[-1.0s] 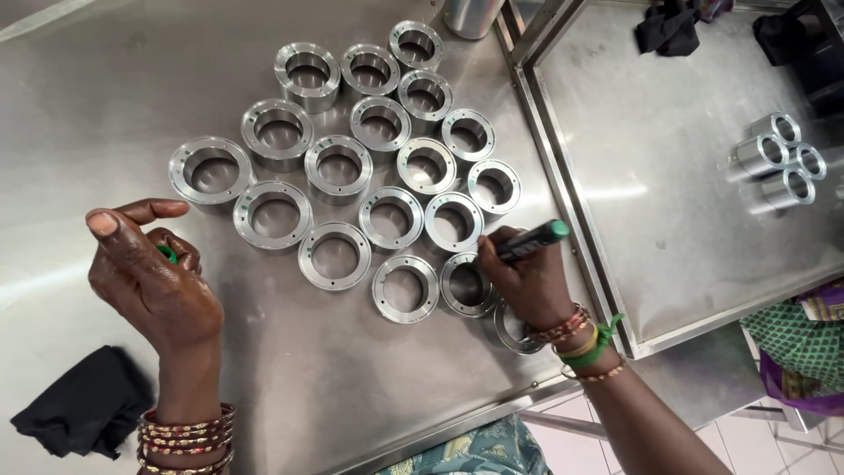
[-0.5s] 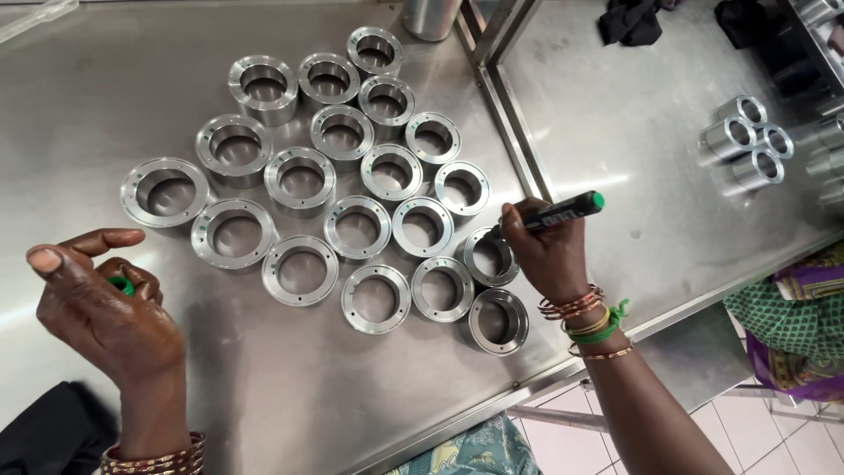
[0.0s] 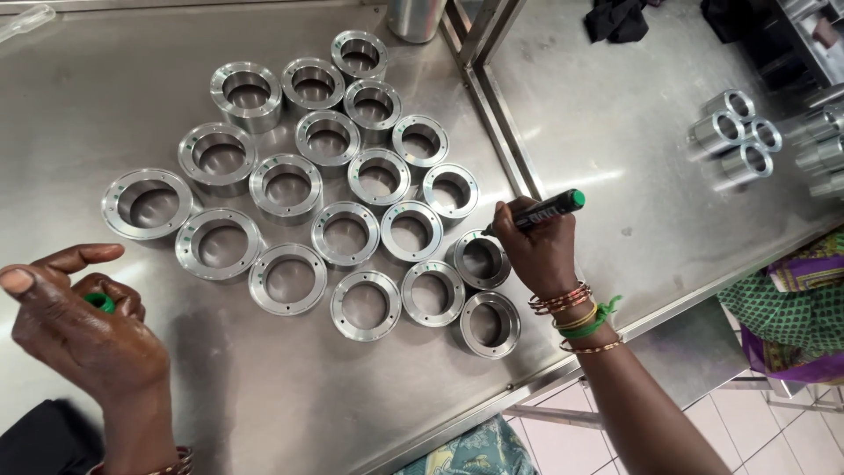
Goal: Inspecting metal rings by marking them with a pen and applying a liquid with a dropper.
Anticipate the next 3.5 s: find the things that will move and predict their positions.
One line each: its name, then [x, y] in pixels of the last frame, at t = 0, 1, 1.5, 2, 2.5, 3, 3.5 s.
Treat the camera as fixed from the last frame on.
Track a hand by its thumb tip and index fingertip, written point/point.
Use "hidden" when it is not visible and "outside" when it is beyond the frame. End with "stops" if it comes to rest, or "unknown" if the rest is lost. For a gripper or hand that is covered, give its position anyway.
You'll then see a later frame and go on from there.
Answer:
black marker pen with green end: [538, 214] [555, 280] [516, 228] [357, 424] outside [316, 466] [261, 465]
green marker cap: [99, 303] [110, 302] [77, 320] [163, 452] outside outside [180, 442]
left hand: [18, 280]/[105, 279] [44, 283]/[122, 279] [6, 288]/[124, 275] [251, 457]/[326, 380] outside/[248, 430] [294, 444]/[290, 423] outside
right hand: [494, 210]/[494, 227] [504, 274]/[502, 291] [466, 220]/[460, 229] [291, 433]/[308, 420] outside outside/[309, 460] [214, 189]/[221, 176]

